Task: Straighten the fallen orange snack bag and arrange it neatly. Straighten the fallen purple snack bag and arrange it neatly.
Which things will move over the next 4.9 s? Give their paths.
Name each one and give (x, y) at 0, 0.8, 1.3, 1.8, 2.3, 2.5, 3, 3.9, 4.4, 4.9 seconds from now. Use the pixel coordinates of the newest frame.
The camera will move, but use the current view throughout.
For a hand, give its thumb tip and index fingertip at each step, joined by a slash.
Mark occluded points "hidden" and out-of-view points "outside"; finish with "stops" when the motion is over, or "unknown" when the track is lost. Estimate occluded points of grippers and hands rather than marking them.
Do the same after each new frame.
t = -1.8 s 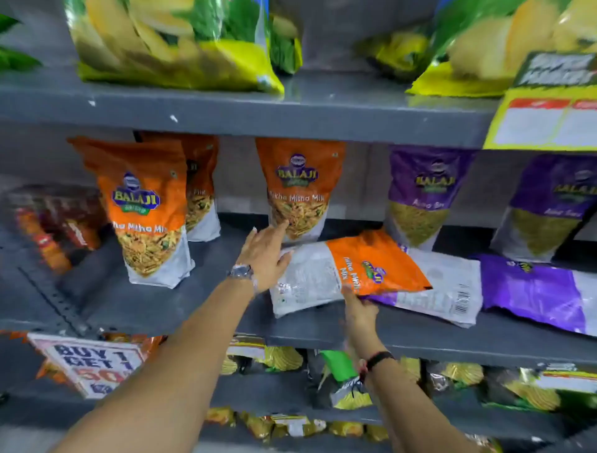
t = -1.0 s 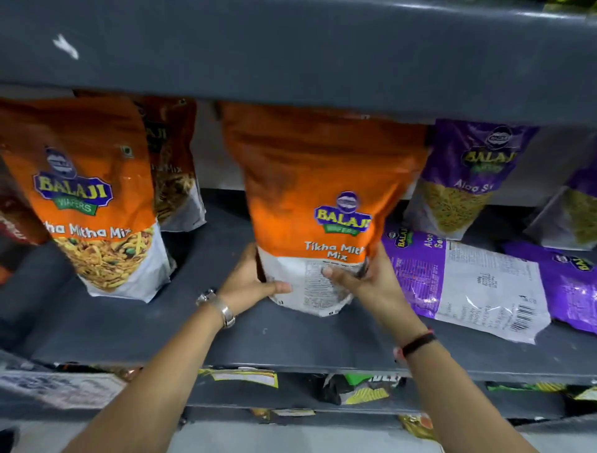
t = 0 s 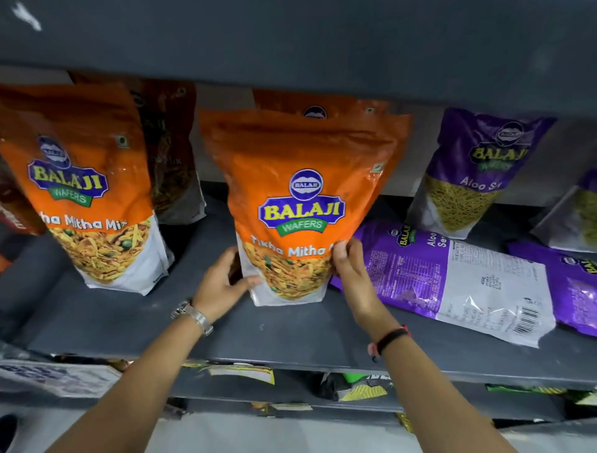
orange Balaji Tikha Mitha Mix bag: (298, 207) (283, 214) stops
purple Balaji Aloo Sev bag: (448, 278) (417, 277) (442, 239) (450, 219) (454, 225) (448, 219) (447, 222) (483, 226) stops
purple Balaji Aloo Sev bag: (573, 285) (573, 285) (573, 285) (573, 285) (573, 285) (573, 285) (573, 285) (537, 286) (575, 236) outside
left hand: (263, 276)/(253, 247) (457, 312)/(446, 328) (456, 290)/(463, 278) (454, 293)/(418, 246) (487, 305)/(440, 256) (424, 286)/(407, 249) (438, 289)/(408, 255) outside outside outside
right hand: (334, 245)/(325, 235) (488, 249)/(478, 252) (528, 278)/(531, 257) (500, 286)/(507, 273) (498, 260)/(485, 236) (494, 286)/(513, 260) (485, 285)/(486, 255) outside outside outside

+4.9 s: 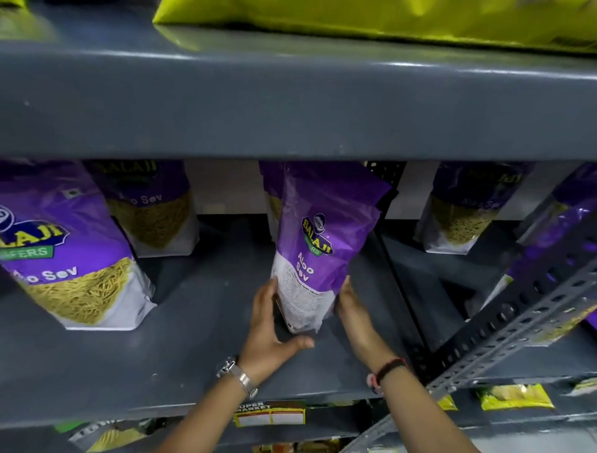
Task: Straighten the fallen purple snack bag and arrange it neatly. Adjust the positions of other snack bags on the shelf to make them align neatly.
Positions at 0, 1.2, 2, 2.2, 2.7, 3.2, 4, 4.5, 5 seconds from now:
purple Balaji Aloo Sev bag: (54, 248) (54, 248) (54, 248) (54, 248) (81, 237) (107, 259) (114, 262) stops
purple Balaji Aloo Sev bag: (317, 245) (321, 242) (341, 256) stops
left hand: (323, 346)/(281, 275) (291, 333)/(273, 297) (283, 345)/(263, 300) (179, 332)/(143, 314) (87, 328)/(77, 285) (108, 346)/(92, 312) outside outside outside
right hand: (340, 274)/(321, 261) (326, 330)/(341, 291) (346, 340)/(382, 313) (267, 349)/(276, 330) (116, 333)/(152, 295) (140, 354)/(167, 311) outside outside outside

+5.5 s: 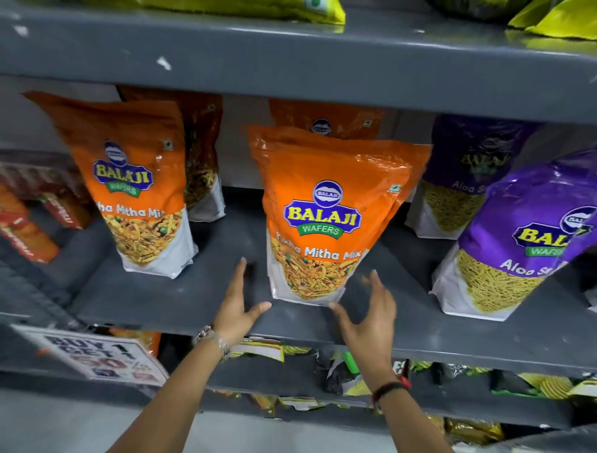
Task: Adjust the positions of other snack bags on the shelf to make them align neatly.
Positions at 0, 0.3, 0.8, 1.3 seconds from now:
left hand: (271, 299)/(244, 257) (159, 270)/(123, 251) (148, 275)/(128, 242) (147, 285)/(128, 255)
right hand: (328, 302)/(367, 270) (226, 288)/(237, 266) (157, 278)/(185, 243) (158, 287)/(191, 254)

